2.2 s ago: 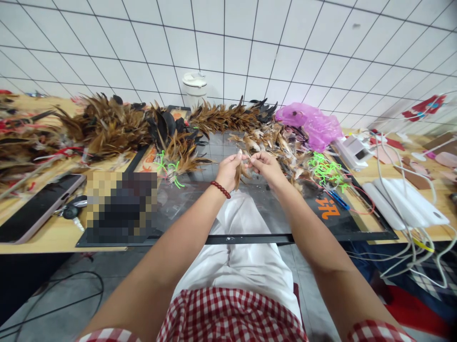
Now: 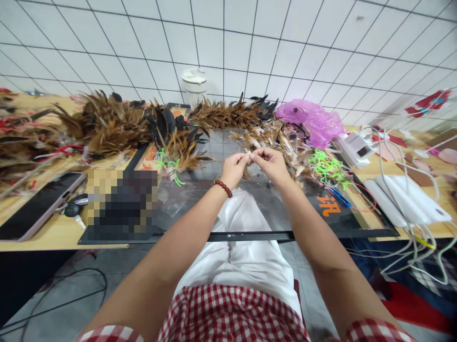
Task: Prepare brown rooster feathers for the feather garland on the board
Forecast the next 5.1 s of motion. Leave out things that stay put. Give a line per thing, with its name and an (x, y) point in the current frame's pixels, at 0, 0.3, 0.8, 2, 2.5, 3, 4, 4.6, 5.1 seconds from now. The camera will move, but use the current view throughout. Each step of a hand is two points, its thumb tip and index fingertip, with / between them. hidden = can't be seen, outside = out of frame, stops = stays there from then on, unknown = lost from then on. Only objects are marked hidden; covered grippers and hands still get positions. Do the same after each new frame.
small bunch of brown feathers: (245, 168) (246, 168) (247, 169) (234, 161) (240, 164) (242, 165) (242, 165) (249, 170) (233, 164)
left hand: (250, 156)/(251, 162) (255, 156)/(253, 165) (258, 156)/(254, 168) (234, 142)/(235, 150) (246, 148)/(245, 154) (249, 151)/(248, 154) (249, 150)/(247, 154) (259, 158)/(256, 165) (236, 145)/(236, 152)
right hand: (250, 156)/(252, 159) (253, 153)/(254, 157) (254, 151)/(253, 158) (254, 155)/(251, 158) (253, 152)/(256, 150) (248, 154)/(250, 156) (247, 153)/(248, 159) (253, 152)/(254, 157) (270, 164)/(262, 162)

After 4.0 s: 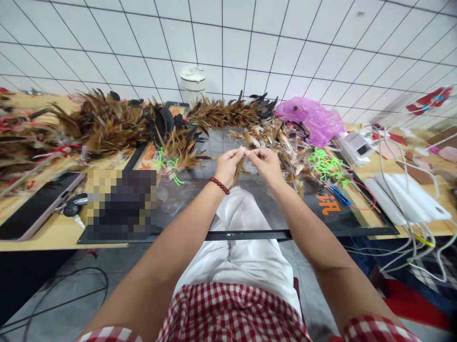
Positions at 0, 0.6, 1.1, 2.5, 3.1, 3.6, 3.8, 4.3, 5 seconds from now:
left hand: (248, 149)/(246, 153) (258, 156)/(255, 164) (235, 143)/(235, 151) (246, 149)/(247, 156) (253, 153)/(253, 160) (255, 153)/(253, 162) (242, 145)/(243, 153) (235, 143)/(236, 152) (246, 153)/(245, 160)
right hand: (246, 152)/(247, 158) (252, 151)/(253, 156) (269, 162)/(262, 161) (250, 154)/(247, 154) (253, 148)/(249, 149) (255, 146)/(252, 152) (265, 155)/(259, 150) (268, 153)/(264, 149) (255, 157)/(252, 158)

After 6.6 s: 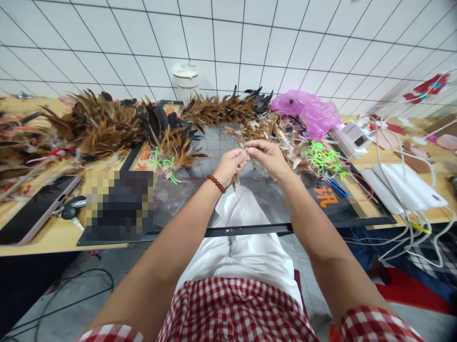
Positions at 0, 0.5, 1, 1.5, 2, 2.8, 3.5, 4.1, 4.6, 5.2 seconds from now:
small bunch of brown feathers: (239, 169) (236, 163) (236, 165) (236, 163) (240, 165) (237, 166) (238, 166) (244, 161) (236, 163) (239, 163)
left hand: (251, 150)/(247, 160) (241, 146)/(241, 155) (242, 147)/(240, 155) (237, 142)/(236, 152) (248, 148)/(247, 157) (245, 149)/(243, 157) (246, 152)/(247, 158) (250, 154)/(250, 160) (241, 144)/(243, 148) (247, 146)/(247, 157)
right hand: (249, 150)/(246, 148) (262, 146)/(258, 147) (261, 139)/(258, 141) (247, 146)/(246, 145) (246, 149)/(247, 152) (254, 147)/(253, 149) (254, 151)/(249, 150) (250, 142)/(254, 154) (238, 160)/(248, 167) (247, 148)/(245, 141)

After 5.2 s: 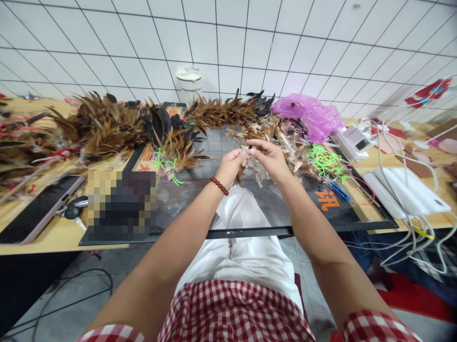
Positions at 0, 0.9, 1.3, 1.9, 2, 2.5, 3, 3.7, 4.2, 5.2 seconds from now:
small bunch of brown feathers: (241, 165) (229, 161) (241, 165) (240, 167) (239, 167) (244, 167) (240, 171) (241, 171) (242, 168) (250, 166)
left hand: (249, 148)/(249, 159) (228, 137)/(230, 150) (246, 153)/(246, 162) (242, 147)/(243, 157) (241, 148)/(242, 157) (253, 154)/(250, 164) (252, 154)/(250, 162) (249, 155)/(249, 162) (248, 152)/(248, 159) (259, 156)/(257, 168)
right hand: (249, 150)/(247, 143) (254, 169)/(253, 170) (252, 156)/(248, 157) (252, 151)/(254, 155) (256, 150)/(257, 155) (254, 154)/(253, 157) (254, 151)/(252, 155) (255, 160)/(250, 160) (255, 154)/(257, 157) (260, 153)/(254, 152)

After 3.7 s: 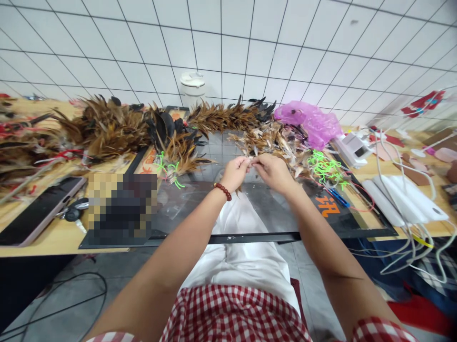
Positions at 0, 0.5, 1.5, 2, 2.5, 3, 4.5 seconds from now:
small bunch of brown feathers: (243, 176) (244, 173) (252, 170) (245, 174) (250, 174) stops
blue thread snips: (338, 197) (338, 197) (338, 197) (351, 187) (367, 176) (350, 177) (277, 158)
left hand: (251, 160)/(251, 167) (251, 157)/(251, 164) (261, 161)/(259, 173) (251, 154)/(249, 166) (257, 159)/(255, 171) (258, 161)/(257, 172) (261, 161)/(261, 171)
right hand: (258, 165)/(252, 164) (258, 159)/(259, 162) (262, 159)/(257, 157) (327, 176)/(324, 176) (362, 182)/(363, 182) (352, 183)/(355, 183) (277, 171)/(272, 165)

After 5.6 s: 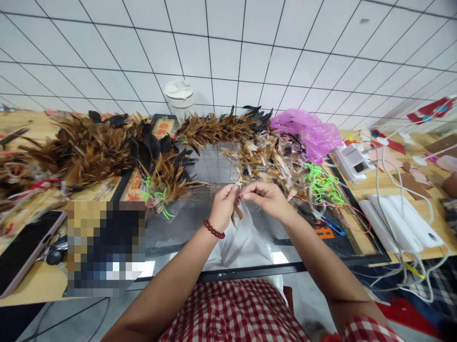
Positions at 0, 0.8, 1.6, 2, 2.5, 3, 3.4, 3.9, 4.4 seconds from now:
small bunch of brown feathers: (237, 203) (238, 205) (240, 204) (241, 199) (241, 203) (239, 203) (242, 204) (244, 208) (226, 192)
left hand: (241, 185)/(241, 194) (244, 187)/(245, 195) (244, 187)/(242, 198) (244, 189)/(245, 195) (243, 187)/(244, 197) (241, 186)/(242, 196) (246, 189)/(247, 198) (255, 194)/(254, 203) (226, 171)/(223, 177)
right hand: (245, 196)/(244, 199) (248, 191)/(245, 179) (246, 190)/(248, 183) (246, 188)/(247, 181) (246, 188)/(252, 182) (247, 189)/(246, 192) (250, 186)/(249, 180) (249, 190)/(251, 195) (250, 180)/(249, 180)

